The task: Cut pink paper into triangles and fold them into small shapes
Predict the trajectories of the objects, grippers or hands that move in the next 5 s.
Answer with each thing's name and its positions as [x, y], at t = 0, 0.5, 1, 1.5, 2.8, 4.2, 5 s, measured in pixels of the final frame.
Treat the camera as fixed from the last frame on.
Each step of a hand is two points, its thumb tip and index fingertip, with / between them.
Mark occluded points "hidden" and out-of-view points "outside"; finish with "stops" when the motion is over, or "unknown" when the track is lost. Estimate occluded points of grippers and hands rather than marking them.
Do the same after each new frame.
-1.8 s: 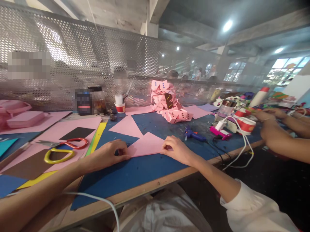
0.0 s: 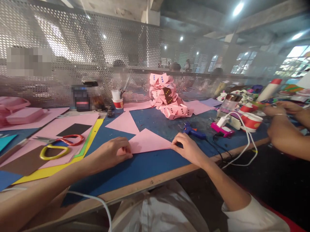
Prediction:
left hand: [130, 153]/[128, 154] [138, 150]/[133, 152] stops
right hand: [171, 145]/[174, 148] [171, 145]/[174, 148] [172, 146]/[176, 147] [173, 145]/[177, 147] [179, 144]/[180, 146] [144, 151]/[148, 150] [147, 149]/[149, 150]

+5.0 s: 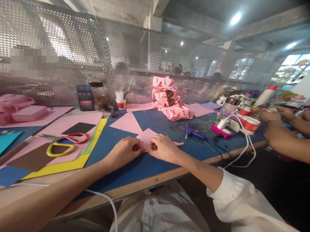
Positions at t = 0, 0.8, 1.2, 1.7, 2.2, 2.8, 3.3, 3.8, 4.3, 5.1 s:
left hand: [144, 149]/[137, 151] [143, 149]/[137, 151] [143, 148]/[137, 151] [143, 148]/[137, 151] [143, 148]/[138, 151] [143, 148]/[138, 151] [143, 148]/[138, 151] [144, 149]/[137, 151] [142, 149]/[139, 151] [137, 151]/[137, 152]
right hand: [151, 148]/[153, 149] [163, 147]/[167, 147] [163, 148]/[165, 148] [164, 148]/[167, 148] [169, 148]/[169, 148] [178, 146]/[177, 147] [186, 145]/[182, 144] [149, 148]/[150, 148] stops

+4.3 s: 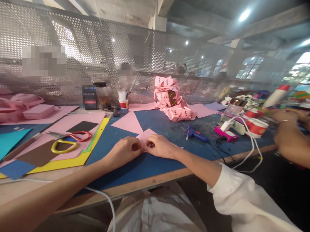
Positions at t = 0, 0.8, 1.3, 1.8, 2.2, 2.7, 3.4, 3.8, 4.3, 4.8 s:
left hand: [141, 149]/[138, 151] [137, 150]/[136, 151] [133, 151]/[133, 152] [129, 151]/[126, 153] [129, 151]/[126, 153] [130, 151]/[127, 153] [130, 149]/[126, 153] [128, 151]/[125, 152] [125, 151]/[124, 151] [121, 152]/[121, 152]

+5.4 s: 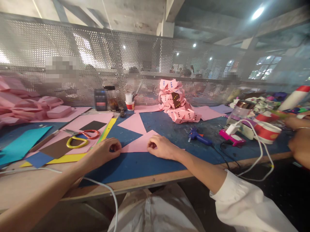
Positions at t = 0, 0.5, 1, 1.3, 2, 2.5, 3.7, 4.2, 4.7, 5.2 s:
left hand: [120, 151]/[119, 151] [116, 151]/[115, 152] [121, 146]/[120, 147] [135, 148]/[134, 150] [135, 149]/[134, 150] [128, 148]/[127, 149] [133, 149]/[131, 149] [133, 149]/[133, 149] [134, 148]/[134, 151] [135, 149]/[134, 152]

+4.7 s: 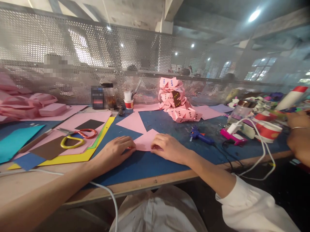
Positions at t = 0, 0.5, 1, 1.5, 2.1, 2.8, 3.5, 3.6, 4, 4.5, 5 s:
pink paper triangle: [148, 140] [149, 141] [149, 141] [149, 141] [152, 141] [153, 142] stops
left hand: [135, 148]/[134, 151] [135, 149]/[134, 152] [136, 149]/[134, 153] [136, 149]/[134, 151] [137, 149]/[134, 151] [137, 149]/[134, 151] [139, 149]/[133, 151] [140, 148]/[133, 151] [140, 148]/[134, 150] [139, 149]/[142, 152] [148, 149]/[143, 151]
right hand: [152, 151]/[153, 150] [152, 151]/[154, 151] [154, 150]/[154, 151] [154, 150]/[156, 150] [162, 149]/[165, 150] [174, 147]/[176, 149] stops

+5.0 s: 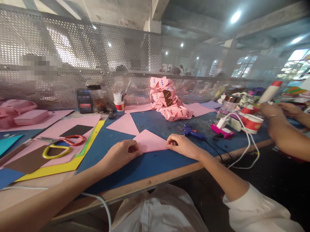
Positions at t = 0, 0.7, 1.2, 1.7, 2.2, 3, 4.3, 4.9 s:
left hand: [141, 151]/[136, 154] [142, 148]/[135, 152] [139, 149]/[138, 151] [139, 149]/[143, 151] [140, 150]/[146, 154] stops
right hand: [167, 146]/[169, 147] [166, 146]/[170, 147] [168, 146]/[169, 147] [169, 146]/[169, 146] [169, 145]/[170, 147] [172, 144]/[172, 147] [174, 145]/[172, 146] [175, 145]/[173, 146]

